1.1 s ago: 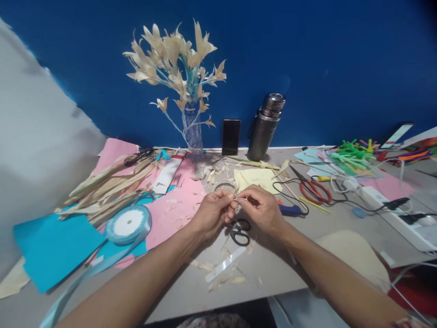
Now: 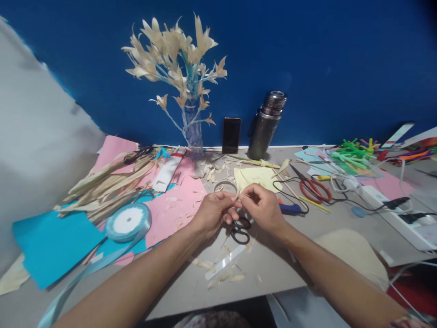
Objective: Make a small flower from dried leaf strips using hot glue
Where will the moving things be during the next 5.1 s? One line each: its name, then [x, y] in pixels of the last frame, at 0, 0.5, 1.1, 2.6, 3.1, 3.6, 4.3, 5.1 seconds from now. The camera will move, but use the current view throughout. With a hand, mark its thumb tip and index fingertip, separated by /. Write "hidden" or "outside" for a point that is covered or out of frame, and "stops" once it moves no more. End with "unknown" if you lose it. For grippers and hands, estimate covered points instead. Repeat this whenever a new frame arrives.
blue hot glue gun: [287, 208] [287, 208] [287, 208] [275, 204] [281, 201] [272, 206] [270, 210] [269, 211]
small dried leaf flower: [236, 196] [234, 189] [237, 194] [230, 184] [235, 190] stops
left hand: [238, 199]/[237, 200] [235, 194]/[232, 197] [237, 195]/[231, 197] [234, 190]/[228, 193] [237, 194]/[232, 198] stops
right hand: [243, 197]/[244, 201] [246, 196]/[241, 196] [244, 196]/[239, 194] [288, 211]/[276, 202] [278, 211]/[279, 210] [268, 220]/[276, 218] [265, 224]/[272, 220] [263, 225]/[271, 219]

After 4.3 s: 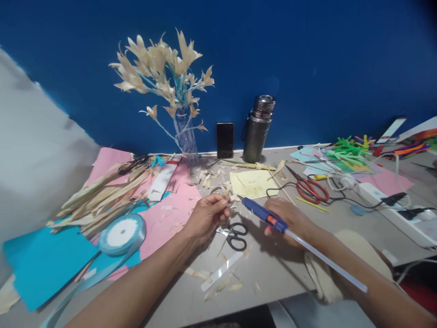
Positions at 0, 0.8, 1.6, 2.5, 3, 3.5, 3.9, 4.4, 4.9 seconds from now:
blue hot glue gun: [264, 214] [264, 215] [270, 207] [280, 211] [287, 214] stops
left hand: [231, 202]/[226, 204] [230, 202]/[226, 205] [230, 200]/[229, 204] [228, 201]/[228, 205] [229, 203]/[229, 207] [232, 203]/[234, 206] [233, 203]/[234, 207] [233, 206]/[233, 210] [227, 198]/[228, 202]
right hand: [260, 229]/[268, 224] [259, 230]/[267, 223] [280, 203]/[273, 200] [240, 190]/[241, 195] [235, 194]/[236, 197] [238, 193]/[237, 199] [241, 193]/[239, 200] [240, 195]/[239, 203] [235, 201]/[237, 200]

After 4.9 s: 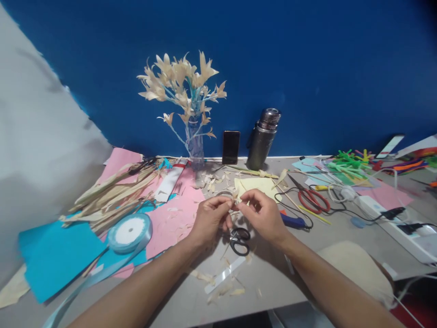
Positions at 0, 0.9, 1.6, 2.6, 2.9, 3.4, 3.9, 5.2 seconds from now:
small dried leaf flower: [236, 198] [240, 205] [240, 206] [228, 201] [231, 205] [208, 176] [187, 178] [212, 198]
left hand: [234, 202]/[235, 206] [239, 207]/[239, 210] [242, 210]/[241, 212] [229, 209]/[225, 214] [230, 212]/[229, 216] [212, 191]/[210, 190] [193, 185]/[187, 189] [214, 206]/[213, 209]
right hand: [241, 205]/[243, 205] [243, 206]/[244, 209] [244, 207]/[246, 211] [246, 211]/[245, 214] [243, 212]/[243, 214] [255, 195]/[255, 202] [230, 179]/[229, 182] [224, 203]/[222, 203]

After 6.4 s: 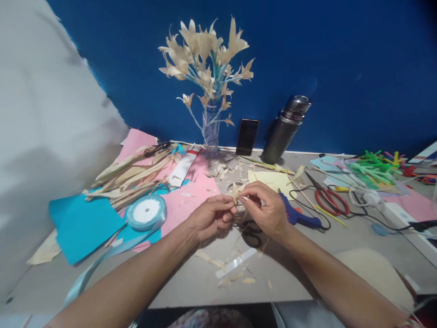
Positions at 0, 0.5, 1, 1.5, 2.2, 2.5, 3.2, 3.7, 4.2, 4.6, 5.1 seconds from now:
small dried leaf flower: [236, 193] [236, 194] [237, 196] [238, 198] [237, 200] [237, 200] [237, 199] [237, 198] [238, 201] stops
left hand: [236, 207]/[233, 206] [236, 207]/[233, 204] [238, 208]/[235, 206] [238, 205]/[236, 208] [237, 208]/[234, 210] [239, 205]/[237, 210] [237, 206]/[234, 212] [233, 208]/[232, 211] [232, 214]/[232, 216] [232, 206]/[233, 208] [233, 210]/[232, 210]
right hand: [242, 197]/[239, 200] [243, 197]/[242, 201] [244, 196]/[243, 201] [244, 197]/[242, 202] [244, 200]/[240, 203] [242, 201]/[240, 201] [243, 204]/[244, 207] [252, 193]/[256, 196] [239, 211]/[237, 204] [240, 205]/[239, 204] [238, 210]/[236, 206]

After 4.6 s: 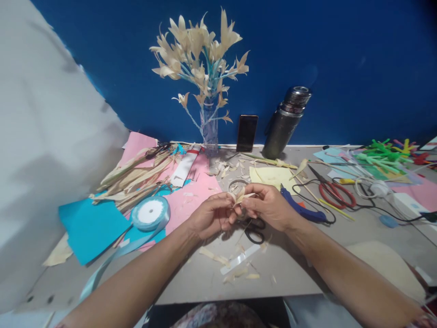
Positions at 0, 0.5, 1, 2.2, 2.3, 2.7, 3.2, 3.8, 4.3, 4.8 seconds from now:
thin dried leaf strip: hidden hidden hidden hidden hidden hidden [249, 179] [240, 185] [241, 186] [244, 192]
left hand: [233, 204]/[234, 206] [234, 208]/[233, 208] [235, 202]/[237, 209] [230, 197]/[226, 194] [229, 198]/[226, 191] [232, 202]/[226, 187] [233, 195]/[229, 195] [243, 193]/[248, 196] [248, 195]/[243, 194] [245, 193]/[238, 193]
right hand: [240, 203]/[240, 202] [239, 208]/[237, 203] [241, 201]/[241, 199] [242, 190]/[247, 195] [241, 192]/[246, 196] [240, 194]/[246, 198] [254, 184]/[247, 181] [248, 192]/[237, 178] [251, 203]/[237, 176] [293, 198]/[287, 198]

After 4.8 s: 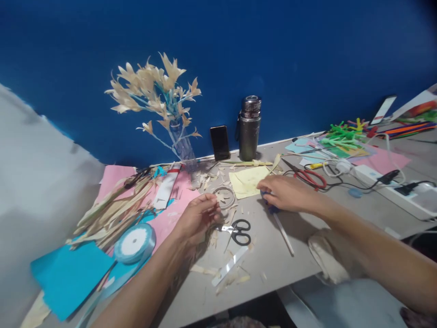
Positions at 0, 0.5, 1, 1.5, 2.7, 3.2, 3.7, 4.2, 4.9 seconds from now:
blue hot glue gun: [271, 204] [275, 201] [313, 177] [305, 180] [297, 183] [298, 180] [291, 183] hidden hidden
thin dried leaf strip: [218, 200] [233, 182] [239, 178] [251, 180] [251, 180] [249, 179] [250, 179] [228, 171] [229, 176]
left hand: [219, 201]/[214, 201] [233, 183]/[230, 183] [238, 179]/[235, 177] [252, 183]/[245, 182] [251, 184]/[245, 182] [249, 185]/[243, 182] [249, 185]/[243, 183] [230, 175]/[223, 173] [224, 183]/[226, 180]
right hand: [267, 194]/[262, 195] [281, 207]/[274, 199] [305, 185]/[293, 186] [300, 191]/[284, 201] [294, 194]/[286, 206] [294, 192]/[282, 200] [288, 195]/[280, 200] unknown

